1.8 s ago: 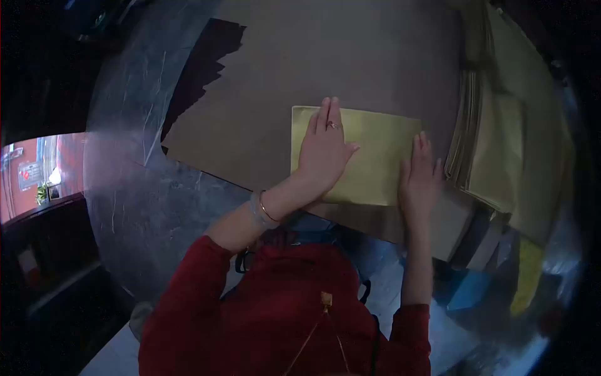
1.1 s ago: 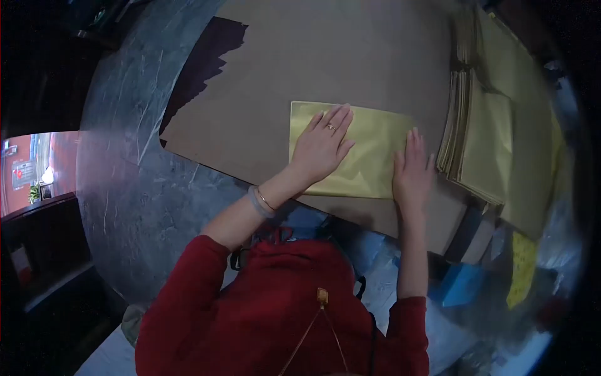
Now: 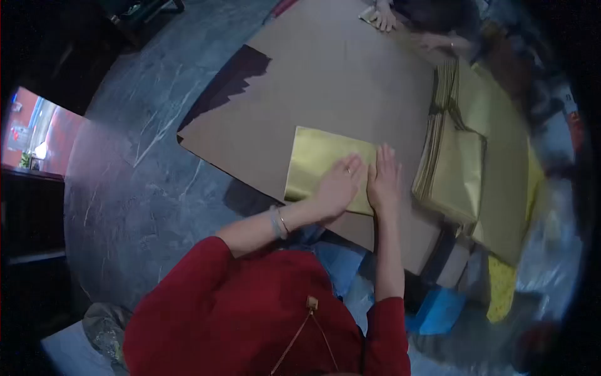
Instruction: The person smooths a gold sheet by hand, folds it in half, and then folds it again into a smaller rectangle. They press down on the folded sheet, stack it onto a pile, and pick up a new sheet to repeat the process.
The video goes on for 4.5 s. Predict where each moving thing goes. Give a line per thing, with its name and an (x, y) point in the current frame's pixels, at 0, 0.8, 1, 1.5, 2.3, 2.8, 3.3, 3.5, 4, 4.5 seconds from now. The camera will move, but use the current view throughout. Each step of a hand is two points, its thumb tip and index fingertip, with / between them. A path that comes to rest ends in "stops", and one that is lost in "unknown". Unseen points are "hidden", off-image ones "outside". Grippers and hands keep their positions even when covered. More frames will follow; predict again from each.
small folded gold paper sheet: (333, 169) (339, 169) (336, 168) (340, 170) stops
left hand: (355, 186)/(361, 163) (362, 198)/(366, 175) (362, 201)/(367, 177) (334, 193)/(335, 168) (301, 183)/(298, 159) (301, 185)/(301, 160) (349, 206)/(357, 184) (327, 195)/(332, 171) (340, 173)/(344, 147) (337, 168)/(328, 137)
right hand: (373, 165)/(381, 147) (374, 181)/(382, 165) (372, 182)/(378, 166) (377, 180)/(383, 163) (309, 174)/(319, 156) (374, 187)/(389, 173) (377, 187)/(391, 173) (378, 188)/(392, 173) (352, 167)/(362, 150) (380, 163)/(392, 148)

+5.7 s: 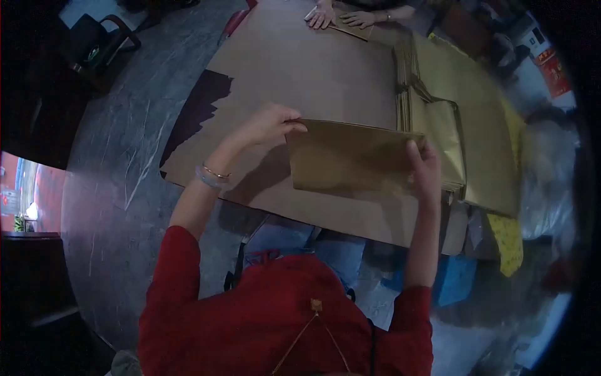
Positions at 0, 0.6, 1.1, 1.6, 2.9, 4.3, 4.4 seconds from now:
small folded gold paper sheet: (355, 158) (488, 148) (442, 141) (440, 142) (446, 146) stops
large gold paper sheet: (481, 127) (481, 127) (481, 127) (481, 127) (481, 127) (487, 139) (486, 139)
left hand: (300, 129)/(302, 122) (436, 65)/(453, 69) (418, 122)/(406, 109) (415, 118)/(403, 105) (468, 183)/(474, 174) (477, 180)/(476, 181) (477, 181)/(475, 180)
right hand: (407, 142)/(402, 136) (490, 191)/(501, 174) (429, 183)/(433, 161) (434, 184)/(435, 166) (471, 202)/(473, 193) (479, 196)/(479, 195) (478, 195)/(479, 194)

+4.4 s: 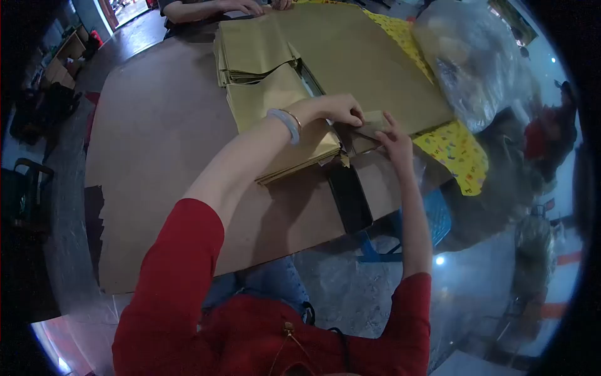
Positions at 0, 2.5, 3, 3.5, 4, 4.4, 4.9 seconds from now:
large gold paper sheet: (362, 66) hidden hidden (110, 180) (131, 170) (125, 200) (117, 148)

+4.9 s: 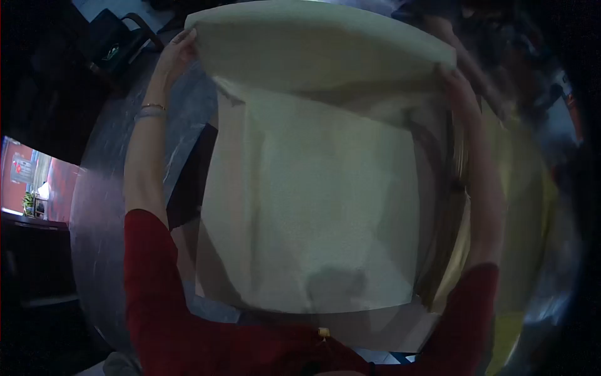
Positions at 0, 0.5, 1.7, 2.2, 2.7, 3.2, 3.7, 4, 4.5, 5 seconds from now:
large gold paper sheet: (319, 150) (276, 137) (280, 109) (271, 94) (244, 129) (269, 197) (283, 198) (295, 209) (296, 205) (291, 202)
left hand: (192, 30)/(199, 28) (177, 63)/(182, 60) (221, 81)/(218, 78) (242, 107)/(258, 105) (153, 113)/(176, 103) (182, 189)/(187, 192) (243, 242)/(244, 227) (304, 270)/(308, 261) (303, 260)/(301, 249) (303, 258)/(302, 251)
right hand: (444, 65)/(435, 62) (417, 90)/(418, 85) (406, 37)/(407, 36) (400, 30)/(404, 25) (359, 184)/(359, 172) (365, 270)/(361, 259) (373, 272)/(367, 260) (377, 270)/(374, 258) (368, 267)/(378, 253) (367, 265)/(368, 258)

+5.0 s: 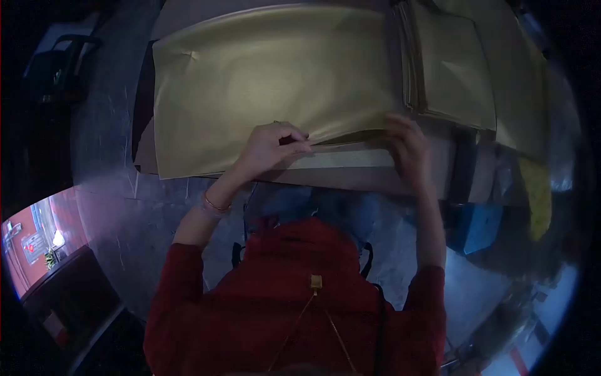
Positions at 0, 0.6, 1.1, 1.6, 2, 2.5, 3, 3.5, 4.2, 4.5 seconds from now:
large gold paper sheet: (272, 85) (273, 85) (274, 85) (273, 85) (274, 83) (274, 81) (279, 85) (279, 84) (259, 54) (264, 37)
large gold paper sheet: hidden hidden hidden hidden hidden (357, 144) (355, 162) (356, 158) (285, 133) (302, 120)
left hand: (308, 147)/(305, 141) (309, 156)/(314, 145) (309, 151)/(300, 144) (311, 154)/(297, 146) (309, 156)/(297, 149) (311, 152)/(297, 145) (315, 152)/(308, 147) (319, 156)/(310, 147) (273, 13)/(264, 11) outside
right hand: (391, 139)/(389, 129) (392, 137)/(392, 130) (395, 141)/(397, 123) (392, 138)/(401, 118) (395, 139)/(396, 130) (393, 136)/(392, 127) (397, 135)/(396, 131) (395, 134)/(398, 124) (404, 111)/(397, 97) (436, 77)/(434, 66)

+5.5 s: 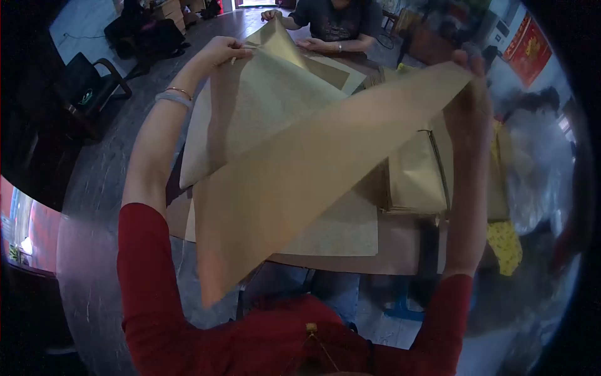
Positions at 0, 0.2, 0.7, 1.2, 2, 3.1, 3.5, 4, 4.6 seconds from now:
large gold paper sheet: (263, 113) (238, 107) (277, 187) (285, 154) (319, 170) (393, 171) stops
large gold paper sheet: (310, 169) (328, 159) (350, 90) (448, 79) (458, 144) (483, 170) (528, 189) (556, 108) (489, 144)
left hand: (252, 54)/(246, 54) (239, 56)/(236, 56) (228, 73)/(232, 75) (239, 76)/(237, 79) (290, 184)/(290, 178) (474, 161)/(478, 175) (539, 113)/(541, 126) unknown
right hand: (478, 70)/(472, 55) (473, 13)/outside unknown

